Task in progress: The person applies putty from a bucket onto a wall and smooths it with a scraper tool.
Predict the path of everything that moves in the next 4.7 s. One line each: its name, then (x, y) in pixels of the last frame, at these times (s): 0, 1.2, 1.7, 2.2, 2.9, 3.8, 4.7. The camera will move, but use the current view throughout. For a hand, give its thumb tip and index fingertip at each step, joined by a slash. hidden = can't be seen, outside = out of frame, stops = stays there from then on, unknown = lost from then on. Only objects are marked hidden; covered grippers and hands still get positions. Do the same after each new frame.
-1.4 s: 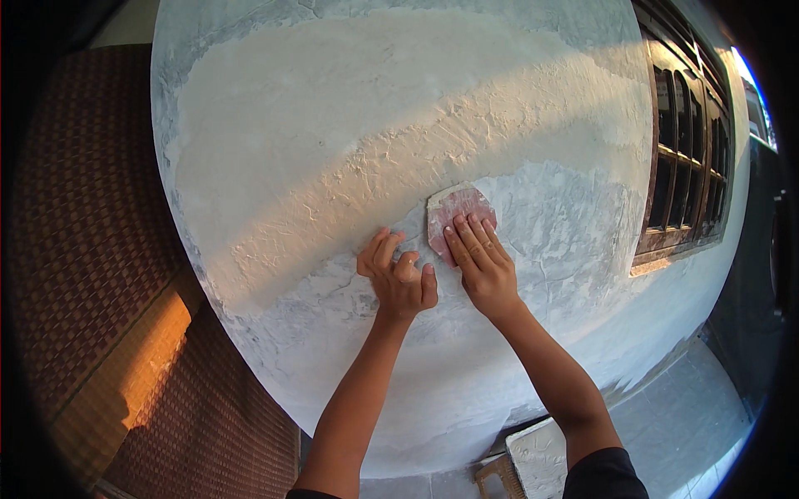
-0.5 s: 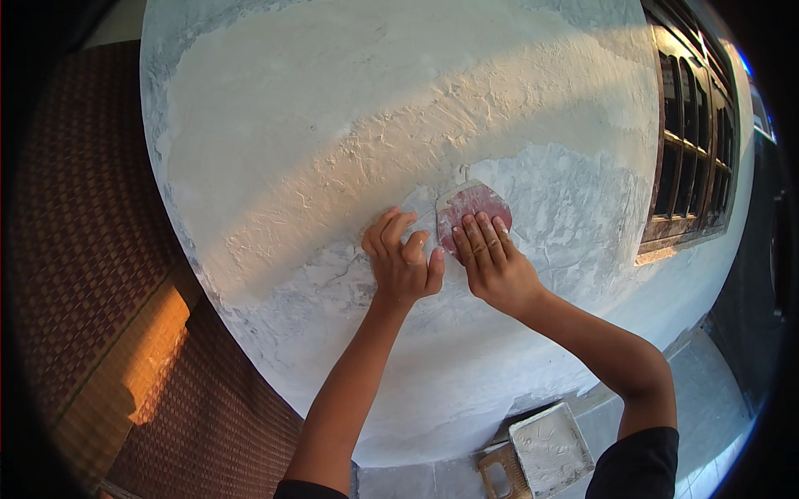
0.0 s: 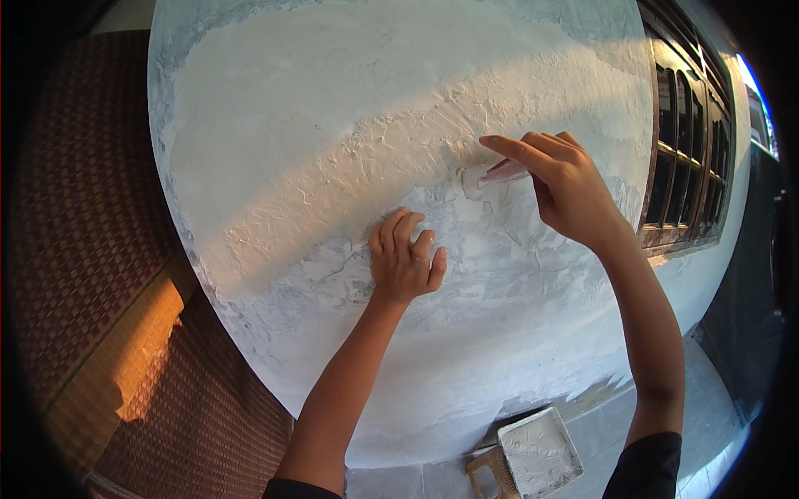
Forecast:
red plastic putty scraper: (506, 172) (477, 130) (488, 157) (512, 158) (488, 153) (542, 165) (511, 144)
right hand: (537, 176)/(492, 146) (504, 131)/(455, 90) (525, 159)/(507, 104) (534, 168)/(528, 113) (522, 167)/(531, 119) (545, 174)/(569, 152) (538, 163)/(559, 127)

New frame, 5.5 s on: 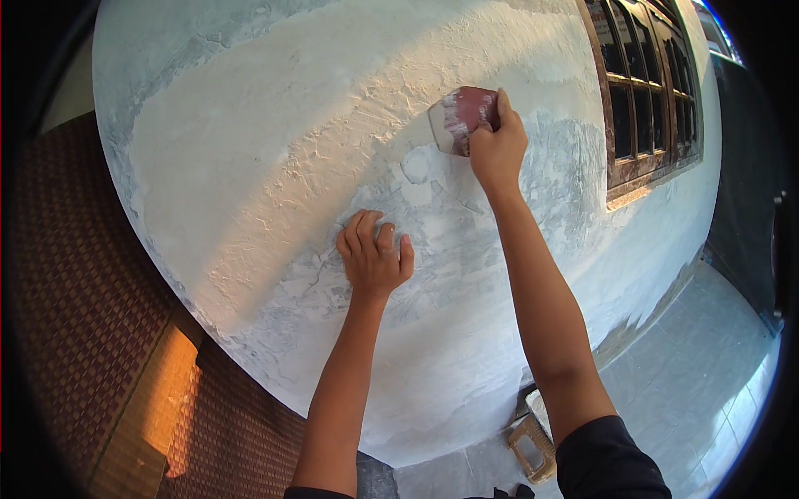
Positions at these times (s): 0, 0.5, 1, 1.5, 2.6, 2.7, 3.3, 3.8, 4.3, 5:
red plastic putty scraper: (464, 120) (491, 140) (565, 239) (608, 334) (605, 404) (604, 404) (601, 405) (599, 407) (584, 418) (540, 345)
left hand: (403, 235)/(391, 223) (408, 237)/(400, 226) (497, 296)/(504, 285) (559, 369)/(566, 352) (554, 442)/(558, 426) (553, 442)/(557, 427) (551, 445)/(553, 430) (550, 448)/(552, 433) (540, 439)/(543, 423) (493, 367)/(499, 343)
right hand: (488, 131)/(500, 92) (504, 153)/(523, 119) (580, 243)/(583, 226) (617, 334)/(616, 325) (608, 409)/(606, 400) (607, 410)/(605, 401) (605, 411)/(604, 406) (603, 413)/(601, 409) (592, 415)/(591, 412) (549, 350)/(546, 335)

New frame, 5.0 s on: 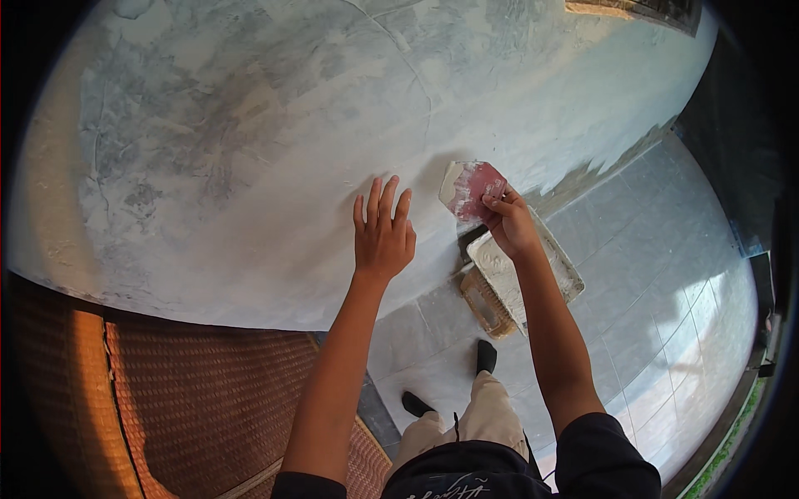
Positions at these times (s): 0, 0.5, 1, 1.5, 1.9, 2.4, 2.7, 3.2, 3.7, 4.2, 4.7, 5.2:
red plastic putty scraper: (472, 190) (339, 83) (132, 37) (159, 41) (196, 57) hidden hidden hidden hidden hidden hidden hidden
left hand: (406, 223)/(407, 191) (275, 173)/(244, 135) (184, 130)/(149, 99) (193, 132)/(162, 107) (190, 133)/(160, 114) (195, 129)/(167, 111) stops
right hand: (486, 197)/(481, 176) (358, 91)/(348, 57) (176, 38)/(125, 27) (183, 77)/(146, 55) (220, 89)/(183, 68) unknown

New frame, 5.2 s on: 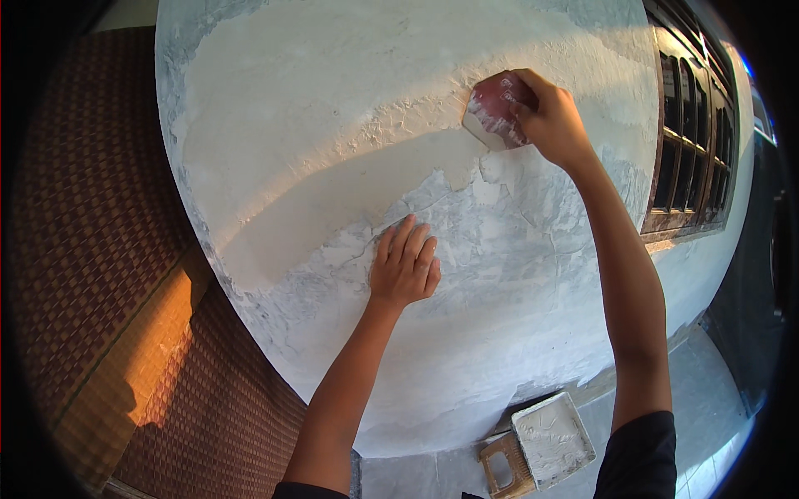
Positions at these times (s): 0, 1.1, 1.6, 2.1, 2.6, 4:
red plastic putty scraper: (499, 111) (490, 139) (525, 151) (494, 129) (518, 144) (521, 158)
right hand: (513, 109)/(503, 82) (512, 146)/(521, 127) (534, 153)/(544, 131) (523, 129)/(522, 98) (530, 145)/(539, 121) (532, 164)/(542, 139)

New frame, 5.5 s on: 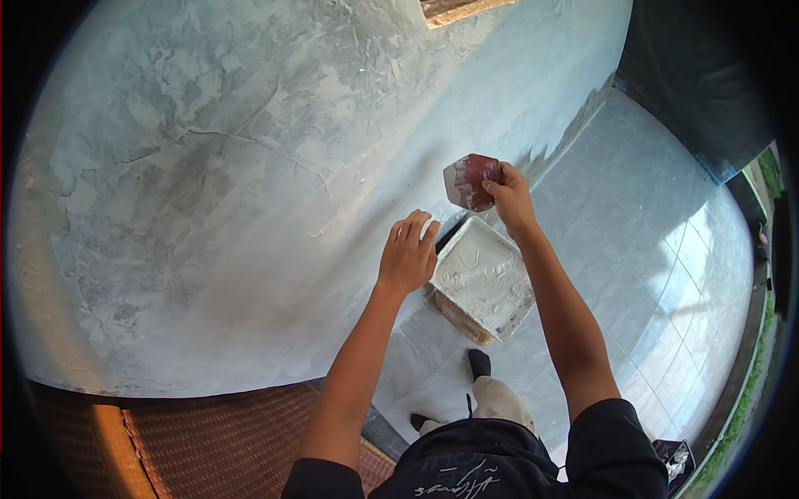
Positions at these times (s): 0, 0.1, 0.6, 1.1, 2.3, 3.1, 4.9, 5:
red plastic putty scraper: (473, 182) (485, 196) (514, 247) (524, 259) (518, 270) (509, 285) (116, 166) (108, 165)
left hand: (430, 247)/(435, 224) (442, 255)/(447, 231) (472, 299)/(472, 275) unknown
right hand: (485, 183)/(481, 167) (495, 196)/(491, 182) (520, 243)/(517, 236) (530, 267)/(528, 258) (518, 269)/(523, 270) (514, 279)/(516, 276) (154, 165)/(122, 148) (143, 168)/(106, 154)

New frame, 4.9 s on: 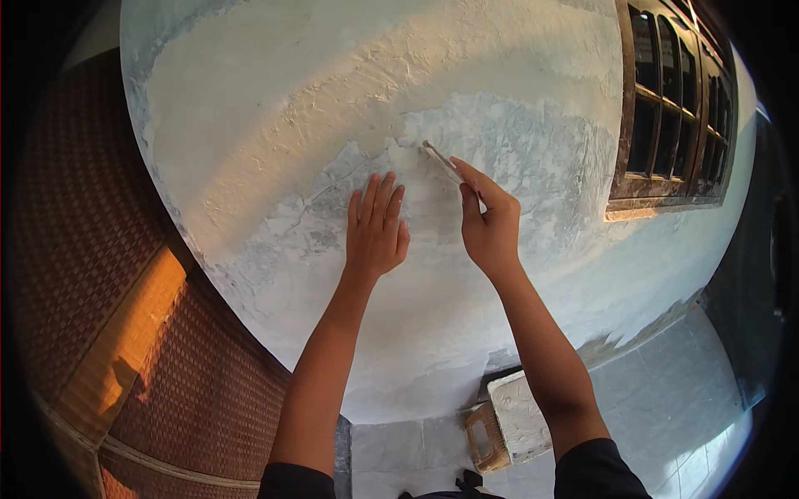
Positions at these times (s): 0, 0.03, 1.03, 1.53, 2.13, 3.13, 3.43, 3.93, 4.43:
red plastic putty scraper: (447, 166) (446, 160) (419, 158) (426, 149) (447, 103) (439, 100) (436, 96) (418, 119) (420, 113)
right hand: (472, 193)/(463, 164) (466, 187)/(454, 156) (411, 189)/(403, 165) (452, 162)/(438, 122) (462, 109)/(455, 66) (458, 104)/(454, 59) (457, 103)/(452, 52) (440, 125)/(434, 76) (445, 115)/(442, 67)

